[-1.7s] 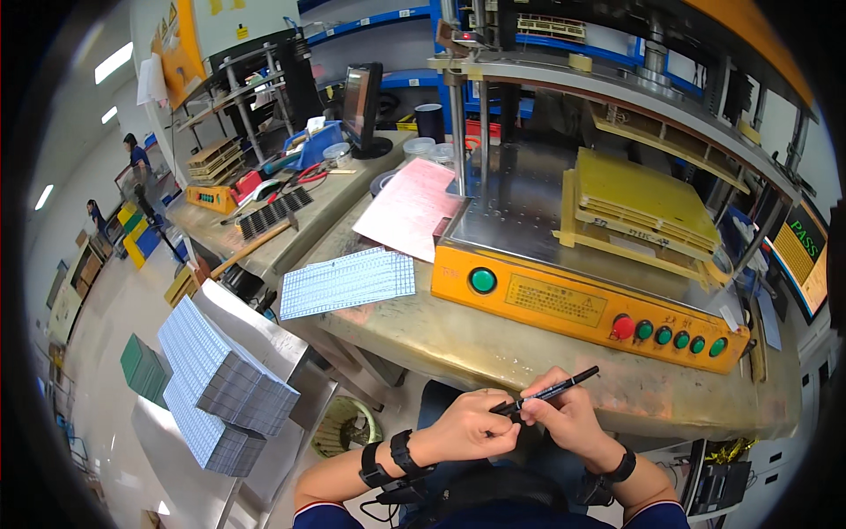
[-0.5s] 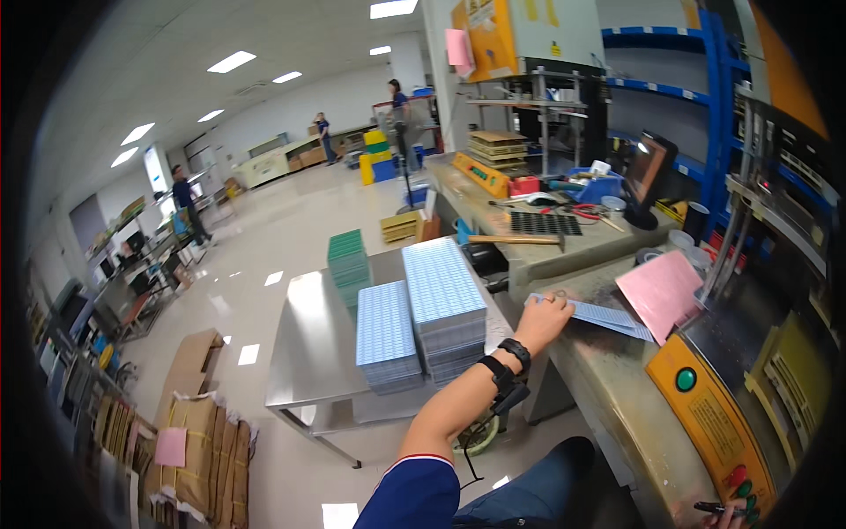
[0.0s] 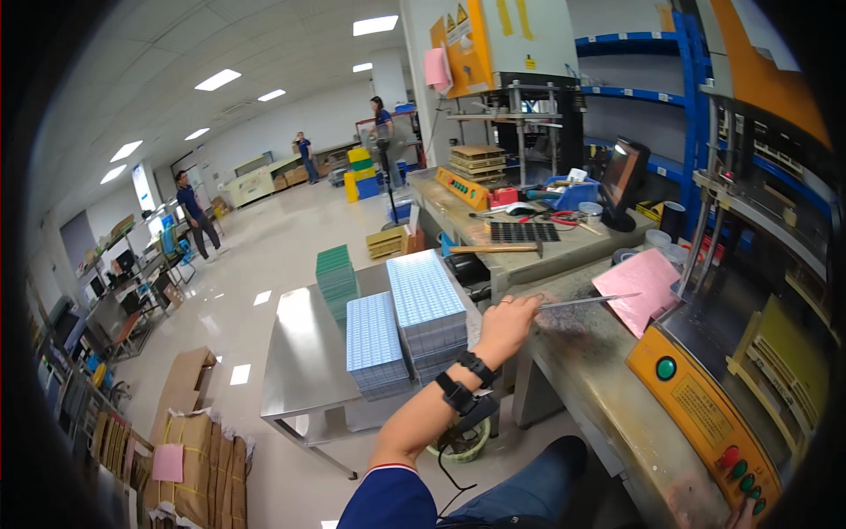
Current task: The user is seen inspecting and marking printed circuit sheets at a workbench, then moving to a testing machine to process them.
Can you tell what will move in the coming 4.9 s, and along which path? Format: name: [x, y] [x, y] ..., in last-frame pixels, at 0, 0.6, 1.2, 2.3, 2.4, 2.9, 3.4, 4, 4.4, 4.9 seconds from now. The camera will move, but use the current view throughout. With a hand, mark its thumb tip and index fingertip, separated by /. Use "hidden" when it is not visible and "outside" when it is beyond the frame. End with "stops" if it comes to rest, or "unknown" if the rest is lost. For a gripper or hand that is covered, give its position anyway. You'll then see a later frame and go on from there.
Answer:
light blue circuit sheets: [584, 302] [710, 431] [717, 440] [740, 432] [738, 431] [742, 432] [729, 440] [687, 451] [689, 415] hidden
left hand: [535, 313]/[536, 306] [652, 411]/[658, 400] [682, 426]/[686, 417] [655, 410]/[672, 404] [653, 413]/[672, 404] [643, 430]/[672, 410] [648, 422]/[660, 382] [621, 413]/[620, 407] [611, 361]/[605, 367] [545, 318]/[545, 312]
right hand: [734, 513]/[736, 507] [730, 524]/[737, 516] [743, 494]/[766, 466] [724, 497]/[756, 472] [720, 498]/[754, 473] [719, 498]/[750, 475] [719, 475]/[732, 457] [763, 493]/[772, 475] unknown

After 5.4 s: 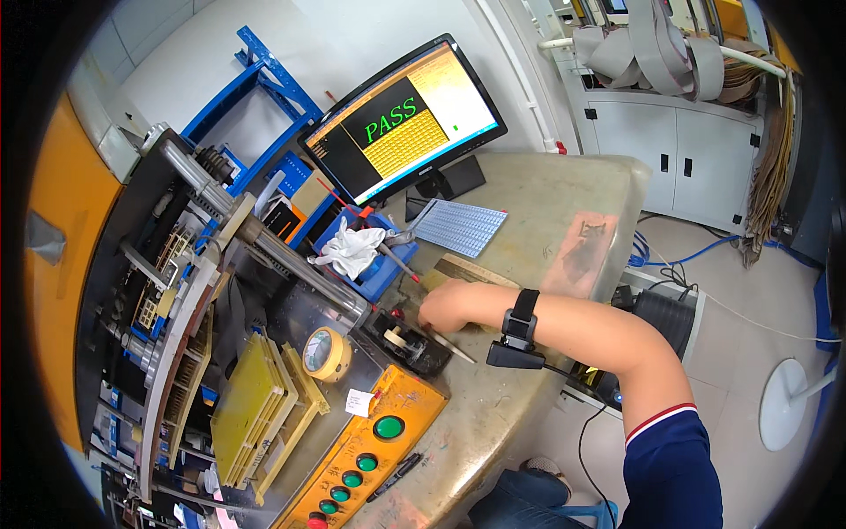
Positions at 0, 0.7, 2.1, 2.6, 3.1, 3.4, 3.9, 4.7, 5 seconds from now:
light blue circuit sheets: hidden hidden outside outside outside outside [405, 520] [397, 521] outside
black marker pen: [395, 476] [395, 476] [395, 476] [394, 498] outside [420, 433] [456, 340] stops
red marker pen: hidden hidden hidden hidden hidden hidden hidden [504, 223] [464, 241]
right hand: [439, 324]/[432, 327] [444, 332]/[434, 330] [353, 297]/[345, 292] [411, 481]/[403, 476] outside [409, 453]/[429, 428] [509, 231]/[508, 230] [519, 221]/[517, 219] [499, 237]/[496, 232]

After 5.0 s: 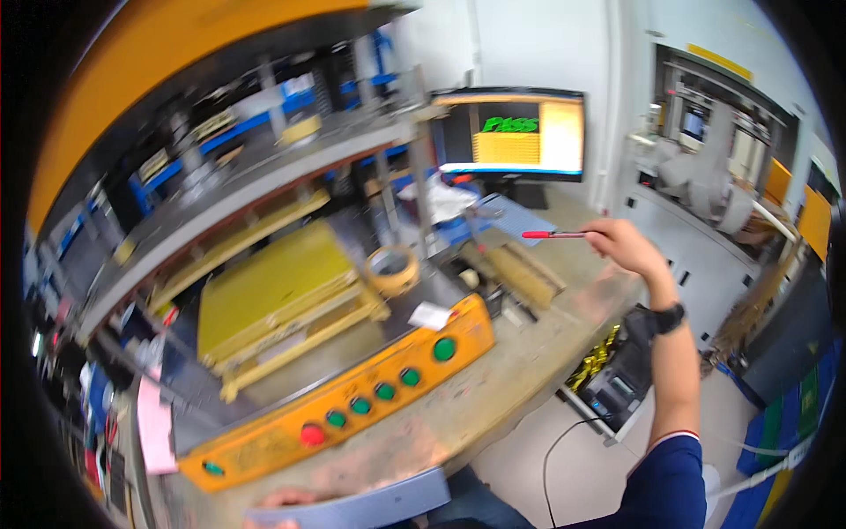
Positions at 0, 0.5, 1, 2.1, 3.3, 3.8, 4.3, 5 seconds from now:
light blue circuit sheets: [364, 504] outside outside outside outside outside [391, 511] [316, 497]
red marker pen: [560, 234] [323, 501] [312, 491] [309, 441] [300, 481] [286, 511] [383, 423] [390, 474]
red marker cap: [535, 234] [310, 526] hidden hidden hidden hidden [345, 422] [378, 448]
left hand: [296, 528]/[297, 508] outside outside/[339, 518] outside/[308, 514] outside/[329, 524] outside outside/[295, 517] [277, 516]/[287, 504]
right hand: [587, 242]/[582, 240] [334, 514]/[318, 499] [312, 517]/[312, 502] [303, 396]/[294, 343] [302, 497]/[302, 482] outside/[288, 520] [370, 441]/[360, 438] [385, 506]/[385, 495]

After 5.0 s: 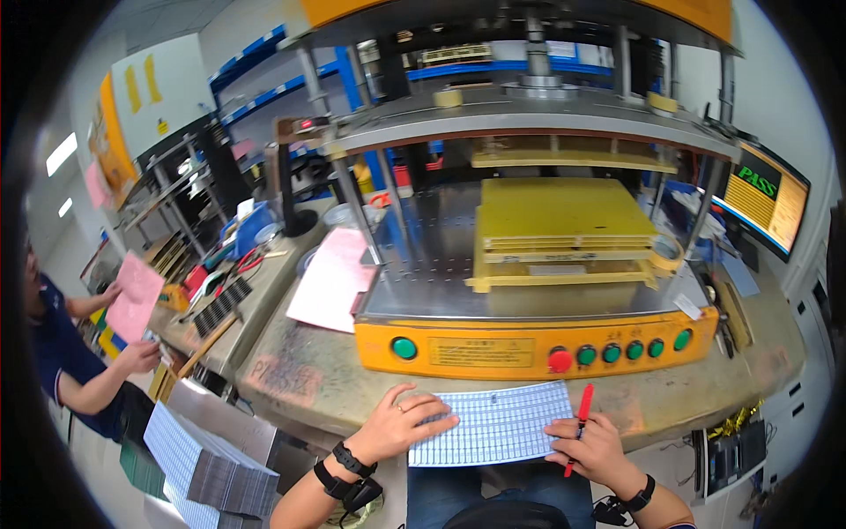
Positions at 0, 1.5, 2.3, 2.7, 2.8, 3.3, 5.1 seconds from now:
light blue circuit sheets: [490, 425] [518, 457] [548, 515] [493, 447] [486, 411] [495, 394] [500, 399]
red marker pen: [579, 430] [645, 410] [555, 474] [629, 359] [641, 316] [569, 352] [559, 332]
red marker cap: [586, 401] [598, 401] [499, 481] [406, 434] [405, 406] [438, 384] [438, 391]
left hand: [426, 426]/[454, 419] [455, 454]/[490, 444] [477, 505]/[523, 496] [425, 471]/[437, 455] [424, 444]/[429, 429] [453, 411]/[455, 398] [452, 419]/[454, 411]
right hand: [551, 459]/[561, 448] [648, 435]/[625, 412] [528, 515]/[538, 502] [627, 379]/[626, 387] [637, 329]/[618, 341] [530, 362]/[521, 347] [531, 336]/[549, 349]

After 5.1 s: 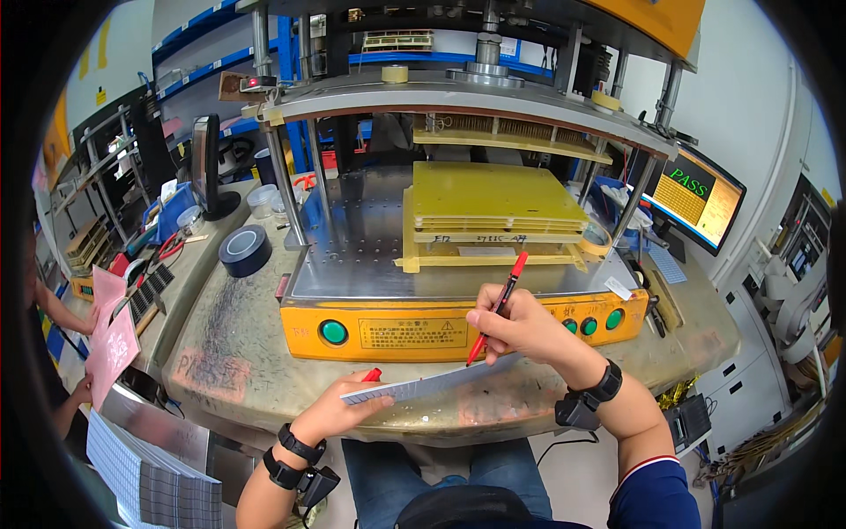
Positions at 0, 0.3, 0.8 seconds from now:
light blue circuit sheets: [436, 381] [463, 411] [499, 450]
red marker pen: [497, 308] [534, 300] [531, 345]
red marker cap: [371, 376] [382, 395] [407, 426]
left hand: [390, 405]/[391, 396] [400, 428]/[419, 408] [423, 465]/[458, 447]
right hand: [469, 313]/[487, 325] [521, 308]/[515, 308] [527, 363]/[516, 353]

